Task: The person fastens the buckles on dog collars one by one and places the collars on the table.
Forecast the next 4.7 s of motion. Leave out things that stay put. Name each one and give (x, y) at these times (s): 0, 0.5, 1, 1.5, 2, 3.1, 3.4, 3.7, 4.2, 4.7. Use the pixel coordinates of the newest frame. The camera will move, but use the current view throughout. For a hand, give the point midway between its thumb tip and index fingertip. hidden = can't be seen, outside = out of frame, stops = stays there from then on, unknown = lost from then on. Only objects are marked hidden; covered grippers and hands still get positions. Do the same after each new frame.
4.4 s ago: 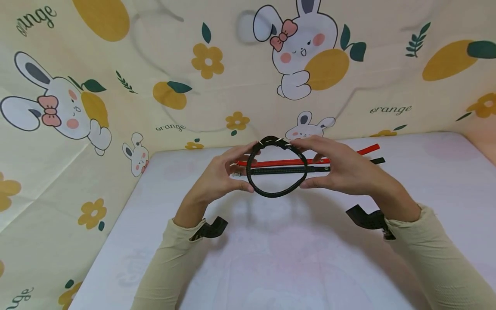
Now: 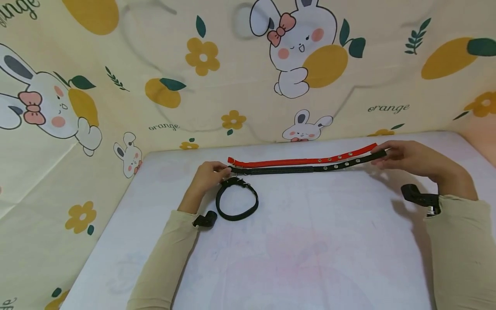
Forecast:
black dog collar: (306, 170) (304, 169) (301, 169) (300, 169) (297, 173) (289, 185) (288, 189) (289, 192) (291, 196) (289, 203)
left hand: (235, 170) (234, 171) (234, 171) (234, 171) (234, 167) (241, 152) (243, 152) (247, 153) (252, 153) (259, 158)
right hand: (377, 161) (364, 155) (357, 153) (356, 151) (355, 148) (330, 145) (325, 148) (318, 150) (312, 151) (298, 162)

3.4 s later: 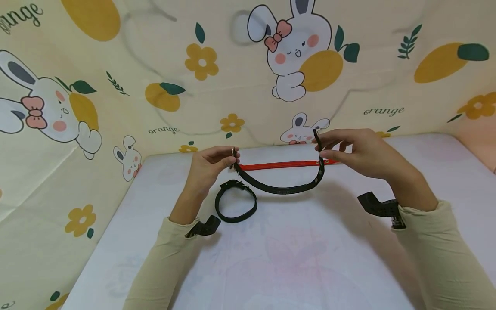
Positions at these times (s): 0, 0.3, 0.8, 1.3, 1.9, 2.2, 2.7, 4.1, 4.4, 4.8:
black dog collar: (285, 190) (286, 193) (289, 197) (286, 204) (283, 207) (284, 208) (284, 207) (284, 201) (285, 204) (281, 217)
left hand: (241, 154) (246, 155) (251, 155) (257, 160) (266, 167) (270, 171) (270, 172) (269, 171) (273, 176) (273, 170)
right hand: (322, 150) (315, 152) (309, 153) (296, 164) (285, 175) (283, 176) (283, 179) (285, 176) (283, 179) (280, 179)

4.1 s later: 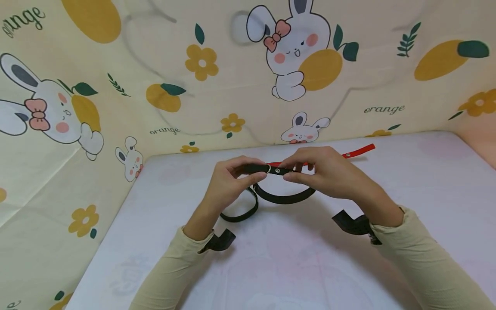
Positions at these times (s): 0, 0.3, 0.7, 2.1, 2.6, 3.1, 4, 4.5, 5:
black dog collar: (284, 200) (286, 203) (282, 216) (275, 207) (275, 211) (277, 209) (279, 203) (283, 199) (287, 193)
left hand: (269, 171) (274, 175) (273, 170) (269, 168) (270, 166) (271, 167) (266, 164) (264, 162) (274, 170)
right hand: (285, 175) (283, 178) (280, 178) (278, 166) (276, 167) (278, 170) (276, 172) (282, 168) (280, 171)

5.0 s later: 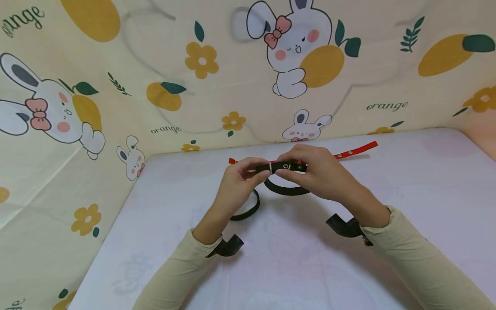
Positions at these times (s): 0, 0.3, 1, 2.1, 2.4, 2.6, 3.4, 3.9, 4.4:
black dog collar: (288, 191) (287, 198) (290, 194) (286, 204) (286, 200) (286, 199) (279, 203) stops
left hand: (275, 168) (272, 169) (263, 162) (272, 171) (270, 168) (271, 166) (270, 160) stops
right hand: (281, 170) (281, 171) (286, 167) (281, 173) (283, 171) (285, 168) (288, 151) stops

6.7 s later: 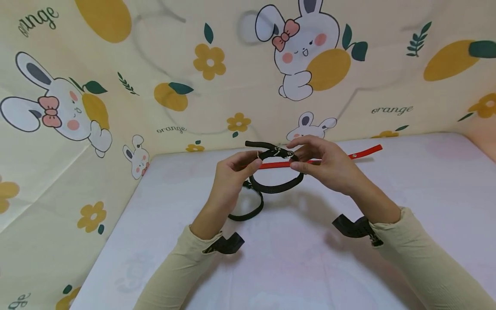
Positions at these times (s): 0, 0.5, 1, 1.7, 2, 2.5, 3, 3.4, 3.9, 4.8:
black dog collar: (276, 189) (273, 191) (272, 192) (273, 194) (273, 197) (271, 194) (271, 190) (270, 190) (277, 195) (287, 200)
left hand: (266, 157) (268, 159) (272, 165) (278, 171) (279, 172) (280, 171) (281, 170) (278, 168) (274, 165) (271, 160)
right hand: (293, 156) (292, 159) (288, 158) (285, 165) (287, 169) (285, 172) (285, 172) (283, 170) (286, 172) (294, 155)

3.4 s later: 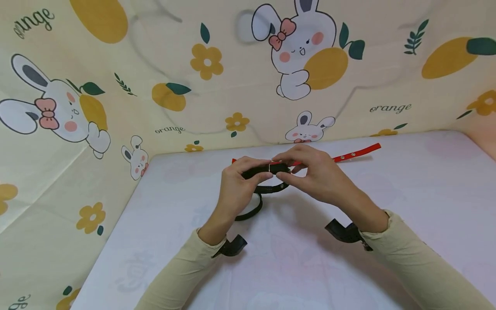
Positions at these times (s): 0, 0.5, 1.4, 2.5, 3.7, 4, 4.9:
black dog collar: (268, 189) (275, 195) (284, 200) (278, 195) (289, 206) (290, 210) (291, 217)
left hand: (276, 168) (272, 165) (269, 160) (261, 155) (277, 182) (277, 187) (266, 179)
right hand: (281, 170) (284, 172) (292, 154) (300, 161) (309, 181) (308, 187) (317, 176)

